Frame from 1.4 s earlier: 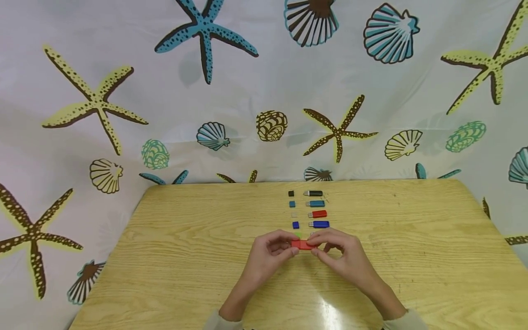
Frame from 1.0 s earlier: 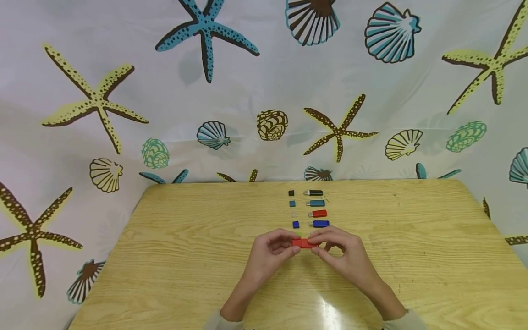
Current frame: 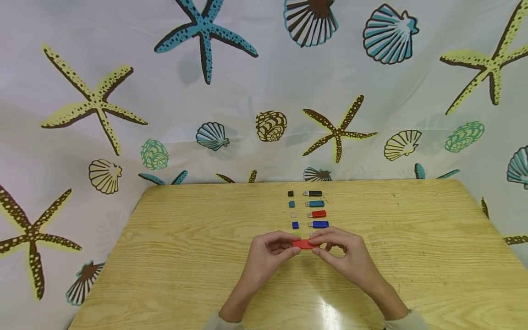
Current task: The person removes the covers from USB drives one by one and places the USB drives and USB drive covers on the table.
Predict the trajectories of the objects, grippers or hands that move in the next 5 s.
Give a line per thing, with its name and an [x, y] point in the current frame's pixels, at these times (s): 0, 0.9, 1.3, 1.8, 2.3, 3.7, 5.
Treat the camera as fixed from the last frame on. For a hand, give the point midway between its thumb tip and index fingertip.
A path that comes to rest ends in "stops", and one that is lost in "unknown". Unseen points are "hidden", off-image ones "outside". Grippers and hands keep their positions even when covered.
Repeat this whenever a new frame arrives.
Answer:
red USB drive: [309, 244] [309, 244] [310, 244] [323, 235] [324, 235] [322, 246] [321, 248]
red USB cap: [297, 244] [297, 243] [297, 244] [283, 237] [289, 241] [298, 249] [298, 249]
left hand: [283, 236] [283, 236] [283, 236] [270, 229] [275, 232] [282, 240] [283, 241]
right hand: [293, 238] [294, 239] [295, 239] [312, 232] [312, 230] [306, 237] [306, 239]

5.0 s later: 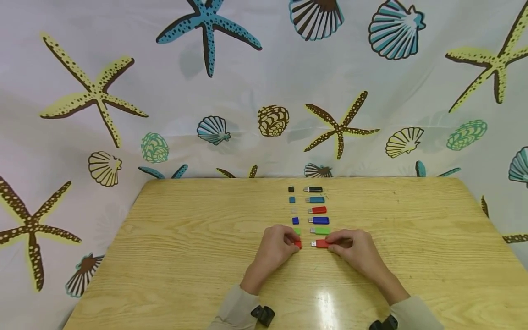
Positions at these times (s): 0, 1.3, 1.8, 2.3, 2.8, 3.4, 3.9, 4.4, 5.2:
red USB drive: [256, 268] [256, 268] [256, 268] [256, 268] [256, 268] [256, 268] [255, 269] [256, 271] [267, 264]
clear USB cap: [248, 275] [248, 275] [248, 275] [248, 275] [248, 275] [248, 275] [247, 274] [248, 274] [259, 265]
left hand: [283, 236] [277, 235] [263, 238] [253, 244] [243, 253] [236, 259] [237, 265] [237, 263] [248, 254]
right hand: [306, 236] [301, 232] [290, 235] [277, 239] [263, 243] [249, 249] [245, 257] [246, 259] [257, 254]

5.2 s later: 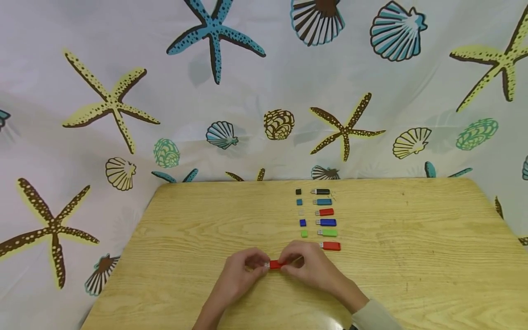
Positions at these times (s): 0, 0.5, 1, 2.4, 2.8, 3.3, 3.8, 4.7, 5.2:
red USB drive: [274, 265] [287, 253] [297, 249] [313, 243] [313, 244] [313, 244] [330, 232] [328, 244] [328, 254]
clear USB cap: [266, 266] [280, 252] [290, 248] [306, 243] [306, 244] [305, 244] [287, 235] [298, 247] [301, 255]
left hand: [256, 255] [267, 244] [278, 239] [292, 235] [292, 236] [291, 236] [274, 226] [284, 238] [286, 246]
right hand: [264, 255] [275, 248] [285, 243] [301, 235] [301, 237] [302, 237] [319, 230] [315, 236] [314, 244]

